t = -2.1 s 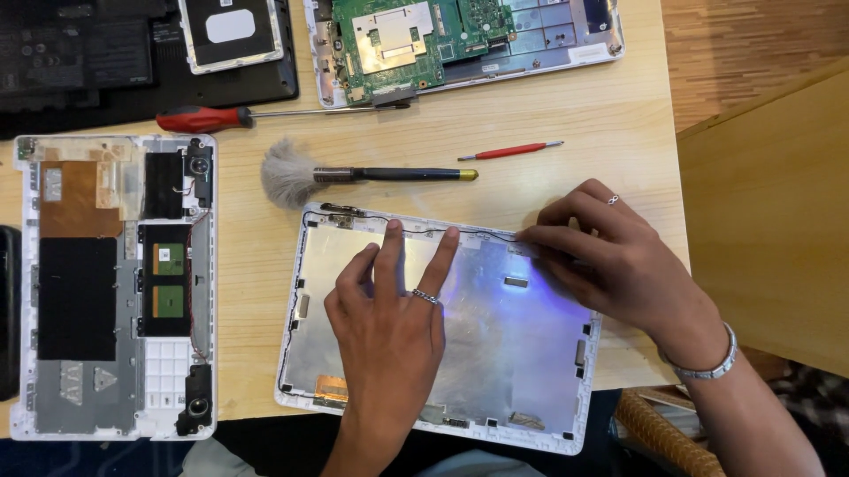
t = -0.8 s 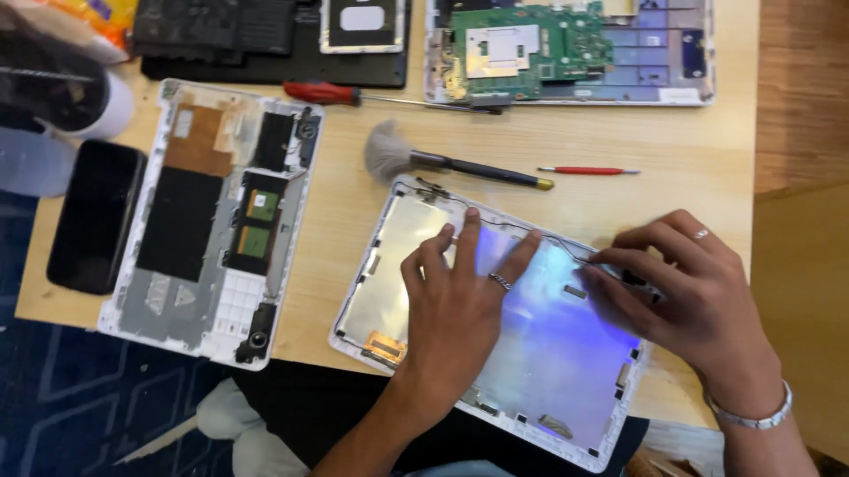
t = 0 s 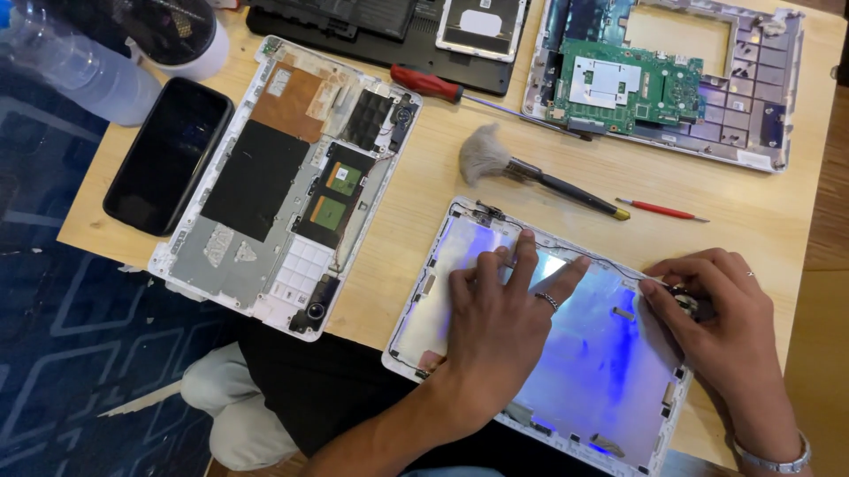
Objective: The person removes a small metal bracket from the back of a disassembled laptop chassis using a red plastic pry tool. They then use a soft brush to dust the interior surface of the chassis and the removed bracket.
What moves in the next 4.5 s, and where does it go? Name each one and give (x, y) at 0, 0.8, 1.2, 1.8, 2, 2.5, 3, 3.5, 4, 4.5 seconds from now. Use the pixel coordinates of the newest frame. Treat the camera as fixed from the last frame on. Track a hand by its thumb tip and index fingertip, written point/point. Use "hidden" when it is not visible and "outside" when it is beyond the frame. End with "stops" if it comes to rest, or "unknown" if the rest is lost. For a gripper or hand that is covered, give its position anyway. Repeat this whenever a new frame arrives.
white laptop lid with silver foil lining: (544, 339) (558, 345) (561, 344) (560, 335) (563, 335) (579, 340) (585, 345) stops
thin black antenna wire: (557, 246) (561, 247) (563, 246) (571, 244) (578, 246) (566, 247) stops
left hand: (532, 294)/(584, 260) (542, 304)/(571, 255) (543, 301)/(569, 253) (540, 297)/(562, 247) (541, 298)/(567, 248) (546, 298)/(582, 253) (543, 303)/(585, 259) (546, 304)/(585, 260) stops
right hand: (645, 286)/(650, 278) (664, 286)/(644, 283) (672, 281)/(646, 281) (660, 273)/(647, 271) (662, 278)/(650, 272) (604, 262)/(614, 254) (608, 269)/(618, 263) (614, 259)/(621, 262) (612, 257)/(621, 255) (610, 251)/(618, 248)

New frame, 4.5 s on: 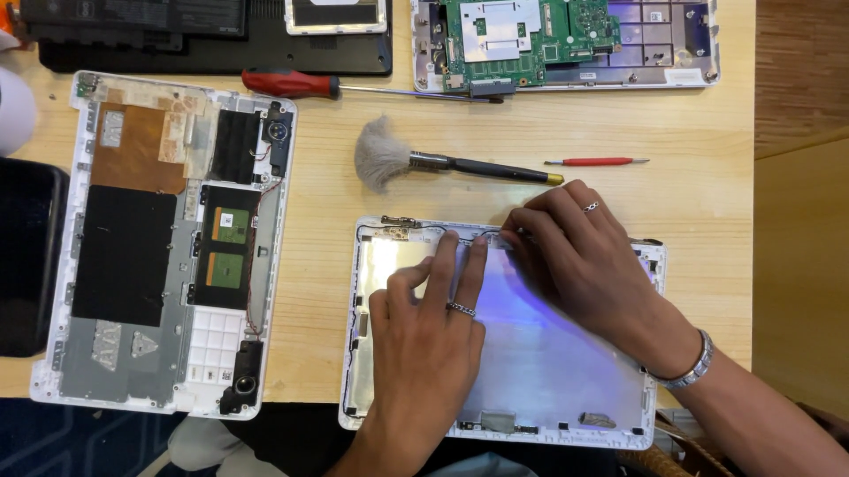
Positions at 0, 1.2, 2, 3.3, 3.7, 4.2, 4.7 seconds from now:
white laptop lid with silver foil lining: (504, 333) (503, 332) (504, 333) (493, 331) (485, 332) (480, 327) (486, 325)
thin black antenna wire: (467, 237) (466, 236) (460, 228) (463, 224) (466, 223) (465, 219) (472, 219)
left hand: (461, 306)/(481, 242) (463, 307)/(482, 242) (462, 304)/(471, 232) (446, 280)/(487, 229) (440, 285)/(491, 228) (430, 282)/(489, 228) (433, 282)/(491, 227)
right hand: (507, 231)/(516, 225) (502, 244)/(503, 229) (508, 229)/(523, 229) (553, 236)/(548, 231) (558, 234)/(538, 224) (588, 247)/(557, 227) (578, 241)/(569, 231)

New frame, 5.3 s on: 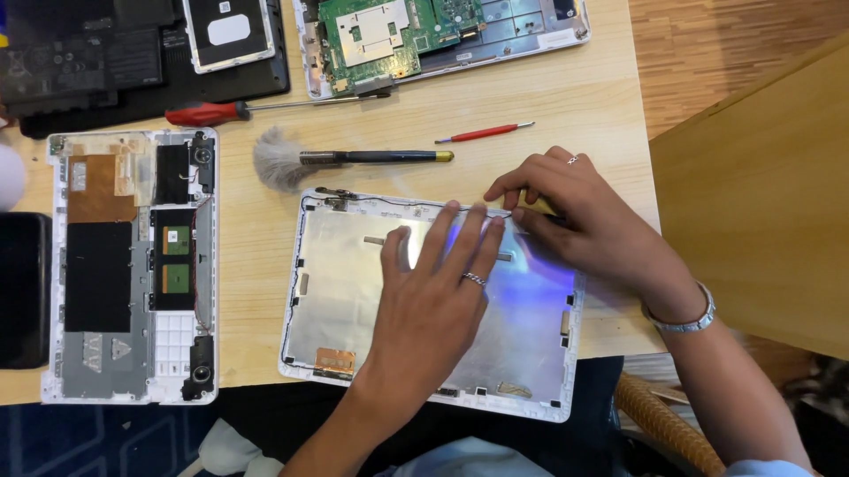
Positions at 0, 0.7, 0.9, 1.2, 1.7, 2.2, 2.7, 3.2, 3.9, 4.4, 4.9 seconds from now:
white laptop lid with silver foil lining: (435, 303) (447, 301) (448, 299) (450, 296) (451, 292) (454, 296) (465, 298) (463, 298) (436, 297) (437, 313) (438, 309)
thin black antenna wire: (417, 204) (435, 198) (439, 196) (439, 197) (440, 194) (440, 195) (454, 197) (452, 198) (411, 209) stops
left hand: (473, 275)/(498, 221) (488, 263)/(519, 204) (491, 266)/(520, 205) (488, 264)/(516, 213) (488, 259)/(519, 207) (494, 253)/(529, 209) (495, 250)/(544, 212) (505, 253)/(543, 215) (346, 329)/(373, 300) (335, 334)/(364, 312) (367, 281)/(395, 266)
right hand: (517, 209)/(491, 202) (560, 232)/(554, 218) (551, 230)/(555, 220) (574, 222)/(586, 222) (576, 218)/(587, 222) (576, 219)/(587, 223) (576, 220)/(585, 219) (575, 221)/(585, 219) (575, 214)/(576, 208) (568, 220)/(562, 176) (543, 211)/(535, 188)

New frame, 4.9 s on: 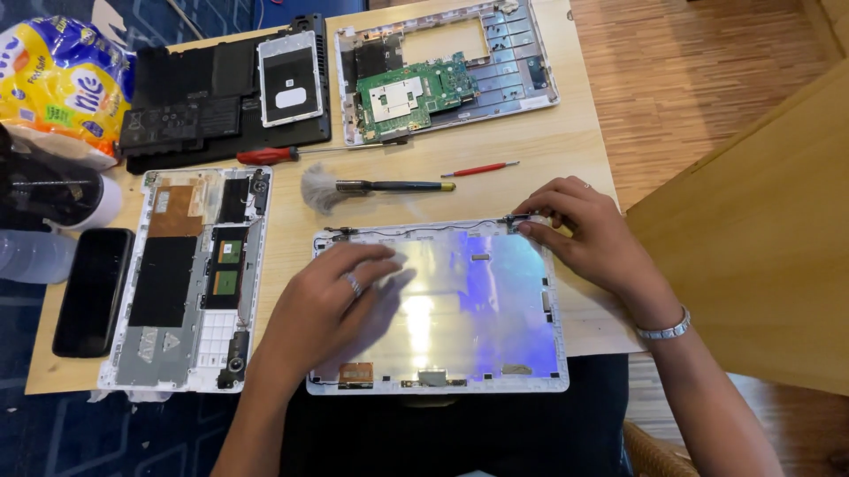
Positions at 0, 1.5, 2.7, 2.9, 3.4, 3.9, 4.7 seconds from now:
small red precision screwdriver: (479, 170) (511, 203) hidden hidden hidden hidden hidden
white laptop lid with silver foil lining: (435, 306) (425, 290) stops
left hand: (377, 277)/(400, 266) (508, 204)/(512, 204) (531, 198)/(516, 204) (533, 195)/(534, 190) (531, 194)/(523, 199) (527, 199)/(521, 198) (526, 201)/(523, 198)
right hand: (524, 229)/(516, 211) (523, 208)/(514, 204) (513, 213)/(515, 209) (513, 208)/(519, 211) (512, 209)/(518, 222) (511, 214)/(504, 220) (509, 218)/(510, 227)

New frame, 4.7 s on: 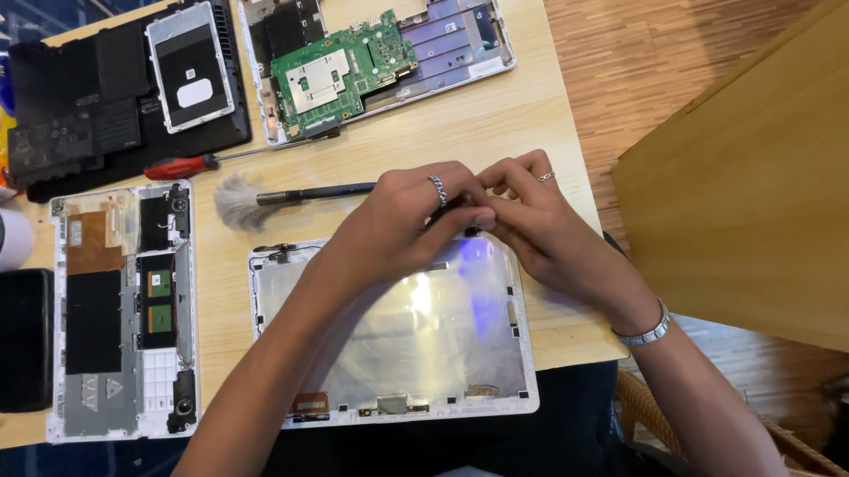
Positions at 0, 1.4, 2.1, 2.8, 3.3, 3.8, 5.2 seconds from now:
small red precision screwdriver: hidden (452, 203) (442, 218) hidden hidden hidden (483, 216)
left hand: (488, 211)/(485, 207) (464, 192)/(450, 193) (452, 206)/(444, 213) (473, 211)/(453, 223) (510, 221)/(490, 224) (476, 216)/(468, 221) (489, 229)/(490, 201)
right hand: (475, 222)/(477, 233) (475, 234)/(475, 217) (484, 256)/(480, 249) (489, 220)/(487, 223) (495, 218)/(513, 227) (481, 222)/(480, 215) (489, 214)/(480, 220)

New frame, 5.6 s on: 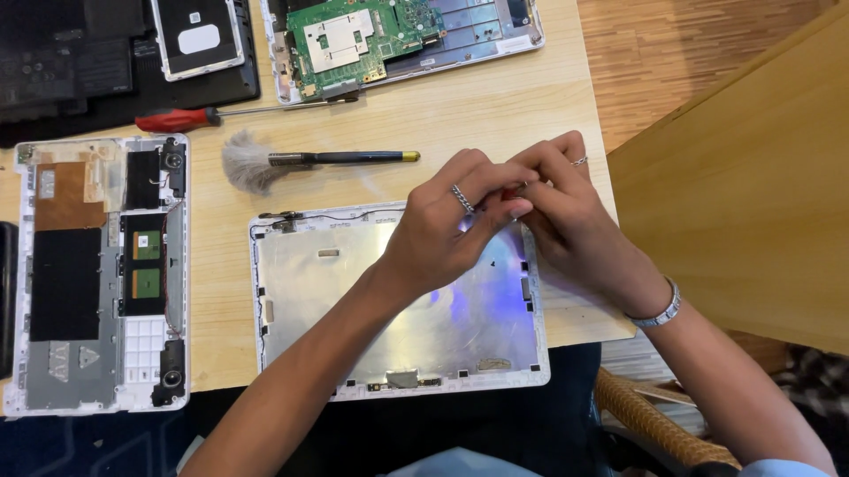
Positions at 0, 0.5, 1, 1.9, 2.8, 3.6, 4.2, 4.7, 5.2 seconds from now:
small red precision screwdriver: (515, 193) (502, 193) (489, 192) (494, 225) (484, 183) hidden hidden (504, 189) hidden
tiny black screw: hidden hidden (490, 220) (490, 258) (497, 267) stops
left hand: (523, 202)/(529, 178) (514, 195)/(511, 195) (503, 183)/(500, 186) (506, 206)/(493, 212) (494, 182)/(492, 182) (510, 197)/(511, 195) (512, 192)/(509, 193) (511, 190)/(498, 192) (523, 189)/(505, 194)
right hand: (514, 188)/(502, 201) (503, 199)/(493, 200) (520, 185)/(499, 182) (488, 254)/(497, 238) (509, 194)/(501, 193) (508, 202)/(504, 198) (505, 194)/(509, 208) (494, 203)/(492, 211) (496, 211)/(500, 203)

